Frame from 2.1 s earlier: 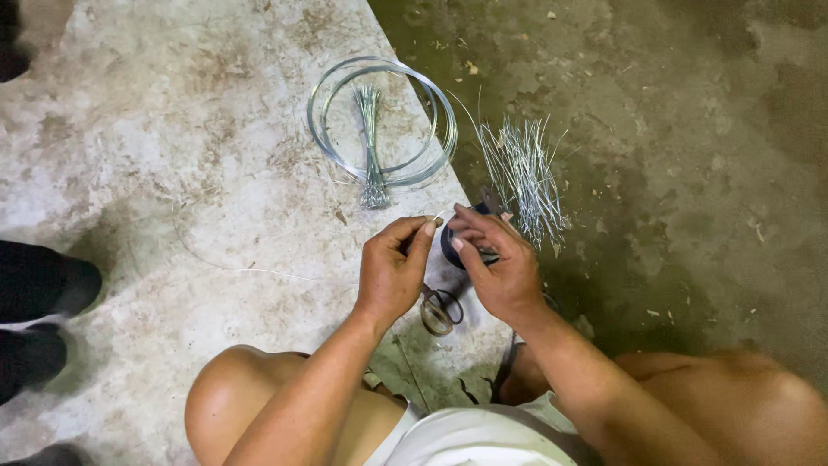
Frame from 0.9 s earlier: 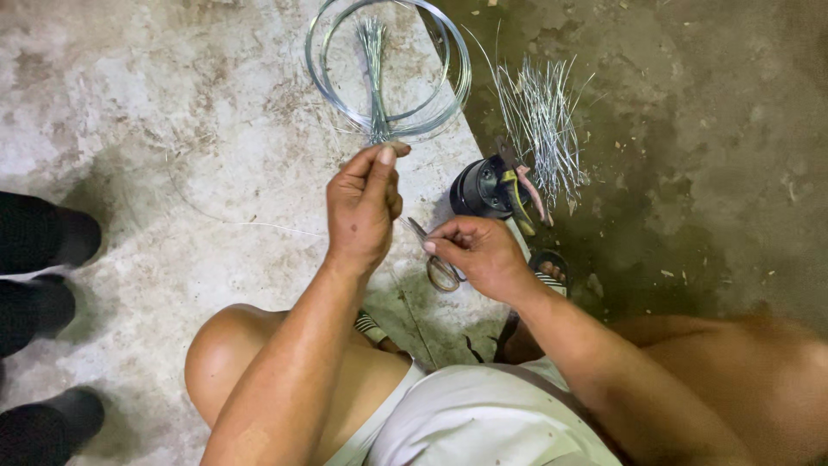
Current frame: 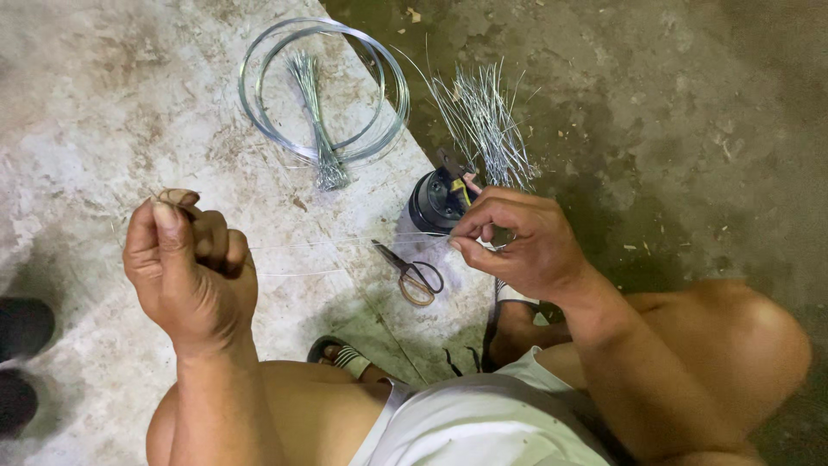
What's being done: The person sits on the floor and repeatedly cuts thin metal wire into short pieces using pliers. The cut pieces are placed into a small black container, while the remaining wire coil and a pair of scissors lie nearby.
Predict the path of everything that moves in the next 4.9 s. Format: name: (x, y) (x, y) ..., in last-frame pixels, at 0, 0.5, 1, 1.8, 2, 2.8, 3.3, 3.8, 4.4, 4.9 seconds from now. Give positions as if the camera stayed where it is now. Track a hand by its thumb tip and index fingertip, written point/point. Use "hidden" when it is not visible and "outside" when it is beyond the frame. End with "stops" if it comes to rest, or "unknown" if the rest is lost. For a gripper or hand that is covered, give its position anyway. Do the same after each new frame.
short thin wire strand: (330, 241) (327, 238) (403, 215) (403, 228) (395, 221) (395, 215) (411, 228) (437, 255) (445, 250) (448, 249)
left hand: (163, 210)/(193, 213) (164, 209)/(192, 208) (387, 228)/(378, 216) (409, 238)/(412, 236) (407, 237)/(409, 236) (414, 239)/(409, 241) (420, 238)/(421, 260) (428, 260)/(420, 266) (425, 249)/(419, 257) (429, 257)/(421, 265)
right hand: (457, 244)/(462, 236) (458, 239)/(460, 233) (441, 218)/(443, 219) (430, 244)/(421, 244) (431, 242)/(422, 243) (428, 242)/(425, 245) (440, 258)/(436, 247) (450, 258)/(445, 262) (457, 261)/(449, 245) (446, 258)/(440, 256)

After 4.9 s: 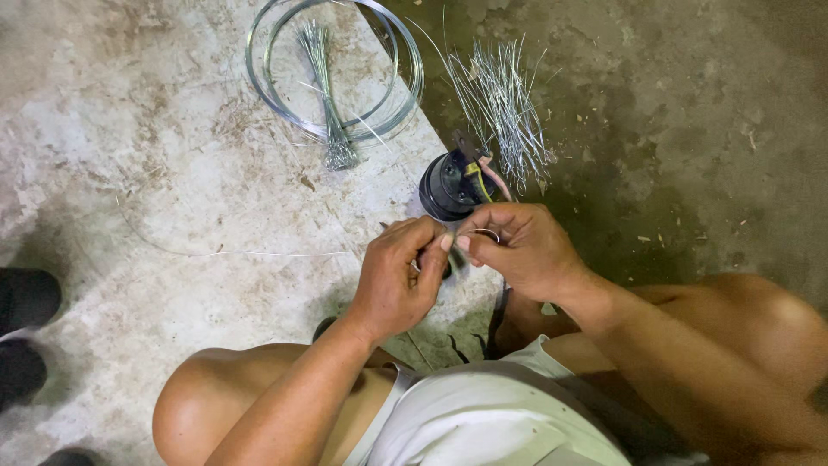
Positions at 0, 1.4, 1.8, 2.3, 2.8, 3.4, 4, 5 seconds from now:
short thin wire strand: (466, 234) (473, 223) (427, 200) (419, 193) (441, 200) (455, 216) (466, 240) (408, 229)
long thin wire strand: (285, 254) (285, 254) (285, 254) (285, 254) (292, 230) (284, 238) (301, 275) (447, 379)
left hand: (446, 241)/(438, 249) (456, 234)/(461, 231) (419, 206)/(423, 201) (411, 197)/(413, 193) (430, 209)/(428, 205) (449, 231)/(444, 226) (451, 249)/(451, 248) (391, 247)/(396, 237)
right hand: (462, 243)/(456, 241) (490, 220)/(499, 222) (597, 98)/(587, 107) (479, 201)/(475, 203) (491, 201)/(489, 204) (486, 186)/(488, 186) (497, 211)/(487, 213) (737, 92)/(718, 99)

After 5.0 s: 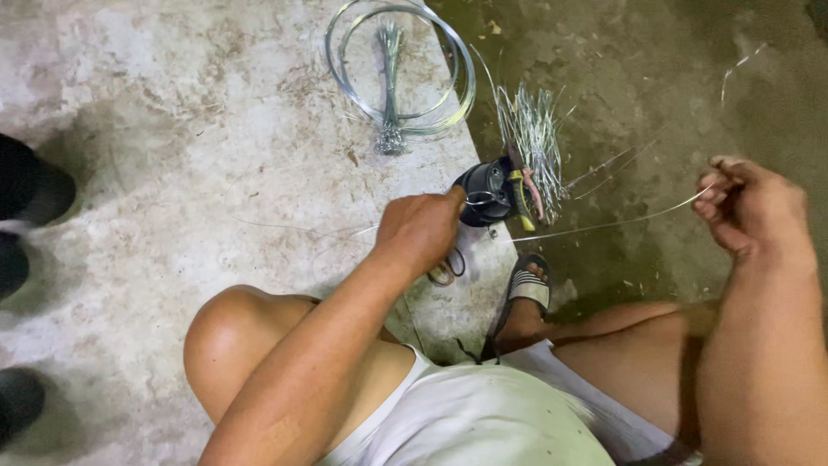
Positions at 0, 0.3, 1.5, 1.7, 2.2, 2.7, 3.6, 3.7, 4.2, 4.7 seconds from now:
short thin wire strand: (471, 198) (496, 207) (421, 250) (397, 243) (333, 190) (313, 130) (467, 95) (472, 95) (376, 108) (517, 138)
long thin wire strand: (608, 225) (698, 246) (528, 268) (553, 257) (820, 128) (775, 109) (504, 163) (507, 179) (812, 106) (565, 142)
left hand: (454, 209)/(455, 205) (484, 214)/(481, 211) (417, 257)/(409, 260) (389, 253)/(387, 253) (329, 196)/(320, 190) (310, 145)/(288, 140) (458, 113)/(452, 115) (460, 108)/(457, 110) (372, 116)/(366, 113) (496, 152)/(494, 152)
right hand: (732, 162)/(718, 165) (803, 169)/(784, 170) (698, 113)/(703, 107) (714, 99)/(729, 83) (750, 84)/(733, 79) (665, 95)/(655, 98) (567, 163)/(524, 128) (526, 188)/(495, 171) (681, 132)/(674, 133) (512, 183)/(499, 154)

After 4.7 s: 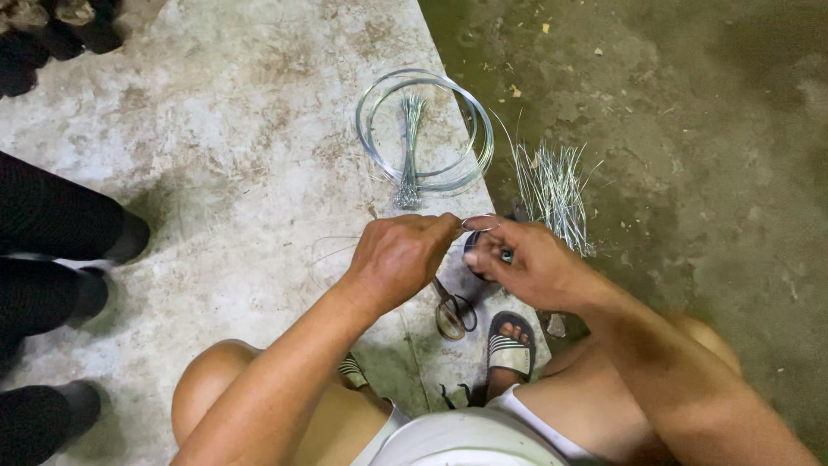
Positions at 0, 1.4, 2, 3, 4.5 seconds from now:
short thin wire strand: (466, 223) (413, 198) (455, 219) (354, 189) (254, 140)
long thin wire strand: (484, 233) (506, 198) (477, 228) (439, 264) (412, 260)
left hand: (445, 235)/(444, 234) (408, 198)/(422, 211) (456, 228)/(456, 216) (345, 183)/(345, 179) (258, 146)/(268, 149)
right hand: (475, 261)/(468, 232) (525, 205)/(523, 200) (487, 234)/(493, 226) (455, 279)/(456, 272) (468, 302)/(464, 292)

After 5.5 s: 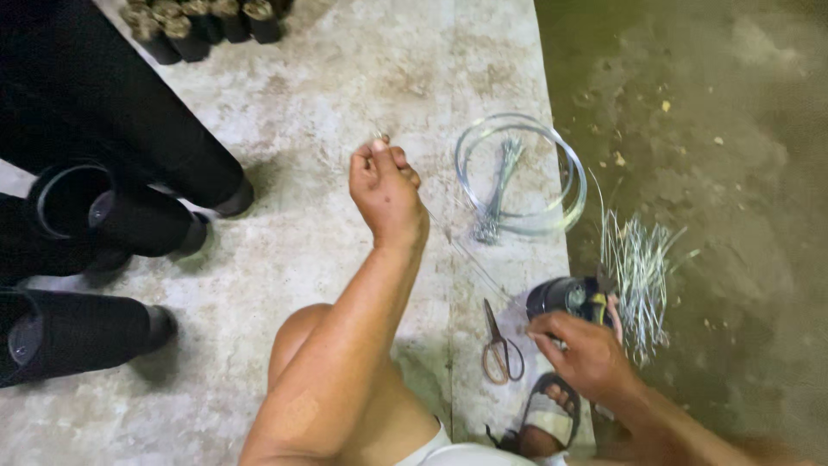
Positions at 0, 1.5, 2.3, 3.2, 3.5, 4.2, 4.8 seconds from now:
short thin wire strand: (384, 142) (414, 182) (571, 321) (576, 328) (572, 329) (547, 283) (574, 330)
long thin wire strand: (498, 287) (518, 281) (575, 328) (580, 334) (579, 332) (548, 300) (577, 303)
left hand: (377, 144)/(386, 148) (396, 155)/(410, 167) (543, 333)/(563, 321) (560, 330)/(563, 325) (556, 330)/(559, 324) (548, 286)/(546, 284) (559, 330)/(564, 326)
right hand: (535, 342)/(535, 334) (562, 313)/(560, 311) (573, 337)/(571, 344) (581, 341)/(579, 354) (581, 339)/(580, 354) (550, 325)/(550, 308) (582, 306)/(578, 302)

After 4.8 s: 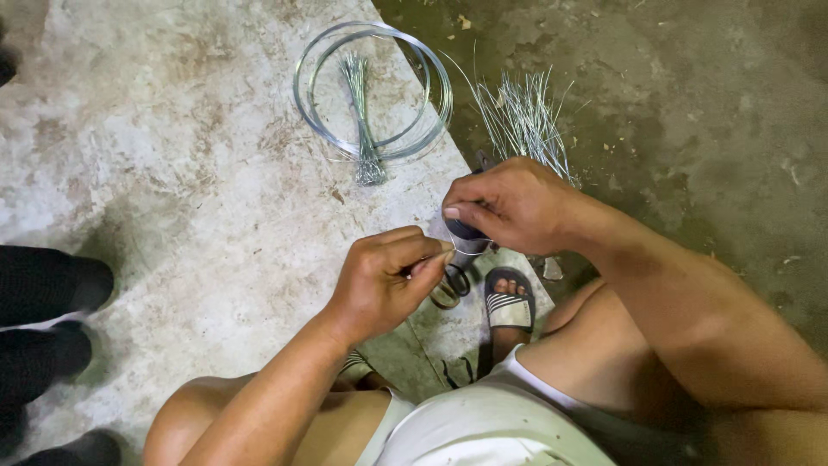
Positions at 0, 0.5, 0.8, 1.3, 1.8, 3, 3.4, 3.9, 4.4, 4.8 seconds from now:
short thin wire strand: (455, 251) (429, 220) (425, 222) (439, 243) (431, 244) (445, 252) (419, 230) (434, 245) (427, 240) (438, 239)
long thin wire strand: (449, 220) (438, 241) (438, 260) (444, 232) (441, 245) (439, 223) (436, 264) (440, 235) (437, 239) (441, 232)
left hand: (442, 259)/(445, 253) (420, 229)/(420, 232) (421, 234)/(416, 232) (428, 254)/(427, 249) (425, 254)/(424, 250) (428, 261)/(430, 257) (413, 241)/(412, 237) (422, 255)/(421, 251) (419, 250)/(420, 246) (424, 248)/(421, 246)
right hand: (455, 219)/(453, 215) (454, 246)/(442, 243) (455, 274)/(449, 264) (448, 230)/(444, 233) (460, 252)/(450, 245) (444, 219)/(441, 221) (457, 274)/(449, 269) (443, 233)/(437, 235) (456, 241)/(446, 236) (435, 237)/(433, 242)

